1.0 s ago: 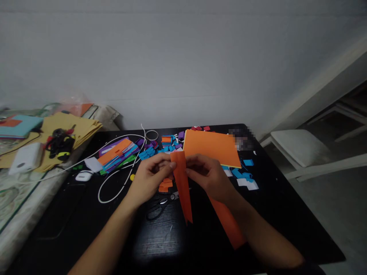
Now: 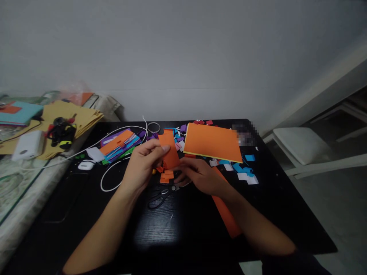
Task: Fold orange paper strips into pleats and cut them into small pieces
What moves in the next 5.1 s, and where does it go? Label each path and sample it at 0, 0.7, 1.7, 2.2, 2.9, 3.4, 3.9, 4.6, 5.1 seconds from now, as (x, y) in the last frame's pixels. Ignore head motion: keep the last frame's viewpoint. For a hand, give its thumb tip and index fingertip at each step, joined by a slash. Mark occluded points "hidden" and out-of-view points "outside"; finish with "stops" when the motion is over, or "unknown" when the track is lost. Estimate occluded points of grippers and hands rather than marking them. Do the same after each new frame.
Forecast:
folded orange paper strip: (170, 154) (192, 162) (178, 160) (186, 166) (180, 153) stops
left hand: (170, 147)/(167, 151) (192, 182)/(200, 181) (176, 156)/(175, 157) (178, 160)/(191, 163) (179, 156)/(172, 147) (169, 148)/(167, 145) (168, 149)/(168, 148) (167, 149)/(165, 149) (166, 148)/(162, 148)
right hand: (176, 167)/(169, 169) (191, 149)/(187, 146) (176, 172)/(172, 163) (188, 154)/(184, 152) (192, 152)/(192, 140) (193, 153)/(199, 150) (195, 154)/(200, 151) (196, 153)/(203, 148) (196, 151)/(200, 147)

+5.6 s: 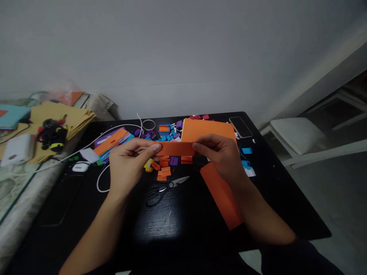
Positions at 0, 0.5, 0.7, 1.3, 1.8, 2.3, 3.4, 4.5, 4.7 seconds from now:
folded orange paper strip: (175, 149) (175, 149) (175, 148) (176, 144) (176, 144) (177, 143) (183, 147) (172, 175) (174, 180)
left hand: (159, 146)/(157, 146) (160, 144)/(157, 146) (158, 142)/(155, 144) (161, 140)/(158, 143) (160, 140)/(158, 142) (160, 141)/(157, 143) (170, 151)/(166, 156) (175, 157)/(173, 162) (178, 161)/(176, 163)
right hand: (191, 146)/(194, 144) (190, 145)/(193, 145) (196, 138)/(192, 142) (190, 149)/(194, 132) (188, 142)/(188, 148) (192, 140)/(193, 144) (197, 135)/(196, 142) (179, 160)/(181, 161) (177, 164)/(179, 165)

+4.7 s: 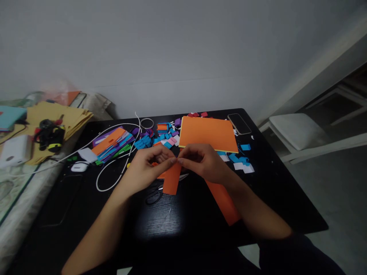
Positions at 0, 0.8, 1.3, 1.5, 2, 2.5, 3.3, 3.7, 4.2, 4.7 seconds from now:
folded orange paper strip: (172, 177) (170, 174) (173, 173) (178, 172) (183, 175) (183, 178) (182, 165) (180, 165) (179, 165) (179, 161)
left hand: (176, 159)/(174, 161) (172, 155)/(171, 159) (176, 156)/(175, 158) (179, 154)/(177, 156) (177, 158)/(175, 163) (167, 162)/(168, 165) (163, 147)/(160, 158) (171, 154)/(175, 150) (175, 158)/(179, 148) (179, 161)/(177, 152)
right hand: (175, 162)/(177, 162) (184, 155)/(186, 154) (183, 157)/(186, 157) (174, 162)/(179, 158) (175, 161)/(178, 161) (176, 161)/(177, 163) (182, 149)/(183, 144) (183, 157)/(179, 144) (180, 154)/(180, 143) (183, 152)/(182, 141)

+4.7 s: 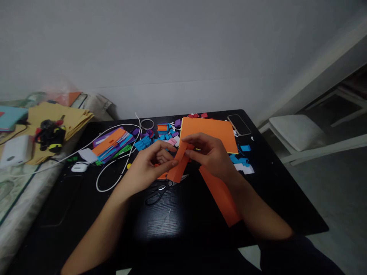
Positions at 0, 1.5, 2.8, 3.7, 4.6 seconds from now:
folded orange paper strip: (179, 162) (184, 183) (185, 176) (182, 182) (190, 188)
left hand: (179, 161)/(177, 152) (173, 164)/(182, 158) (174, 162)/(180, 154) (174, 161)/(175, 159) (172, 171)/(184, 162)
right hand: (183, 152)/(183, 142) (180, 158)/(177, 153) (179, 155)/(183, 153) (177, 163)/(176, 160) (179, 163)/(182, 154)

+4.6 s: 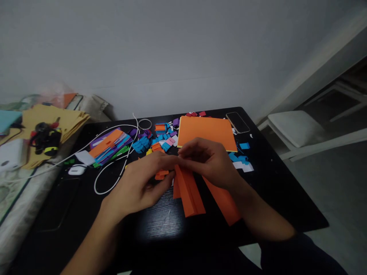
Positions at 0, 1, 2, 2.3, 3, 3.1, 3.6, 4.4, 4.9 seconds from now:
folded orange paper strip: (188, 189) (187, 186) (177, 185) (176, 185) (172, 178) (172, 181) (183, 192) (184, 192) (176, 185)
left hand: (170, 172)/(182, 162) (172, 168)/(177, 161) (167, 167)/(172, 156) (174, 167)/(178, 158) (171, 163)/(175, 159) (170, 162)/(175, 159) (167, 172)/(183, 164) (169, 171)/(178, 163) (173, 163)/(175, 159)
right hand: (176, 164)/(179, 155) (176, 163)/(180, 157) (175, 163)/(176, 158) (179, 161)/(181, 158) (182, 158)/(176, 156) (181, 158)/(176, 157) (177, 162)/(179, 154) (177, 161)/(180, 157) (182, 158)/(175, 156)

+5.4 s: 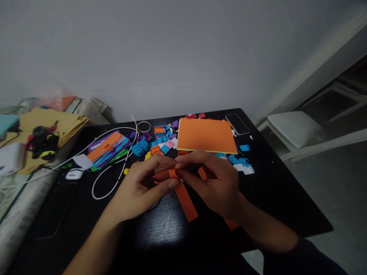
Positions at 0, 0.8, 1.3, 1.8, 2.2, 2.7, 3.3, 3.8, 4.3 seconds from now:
folded orange paper strip: (182, 194) (170, 172) (172, 177) (172, 180) (174, 182) (176, 195) (182, 200) (188, 194) (187, 197)
left hand: (178, 180)/(179, 171) (169, 174)/(176, 170) (176, 177)/(173, 166) (175, 173)/(172, 167) (175, 173)/(172, 170) (174, 183)/(182, 166) (164, 176)/(178, 168) (169, 177)/(176, 166) (173, 170)/(174, 169)
right hand: (176, 170)/(175, 164) (179, 165)/(177, 160) (180, 166)/(178, 161) (177, 165)/(174, 158) (177, 165)/(174, 162) (177, 168)/(180, 157) (176, 167)/(180, 160) (176, 170)/(175, 162) (177, 167)/(174, 167)

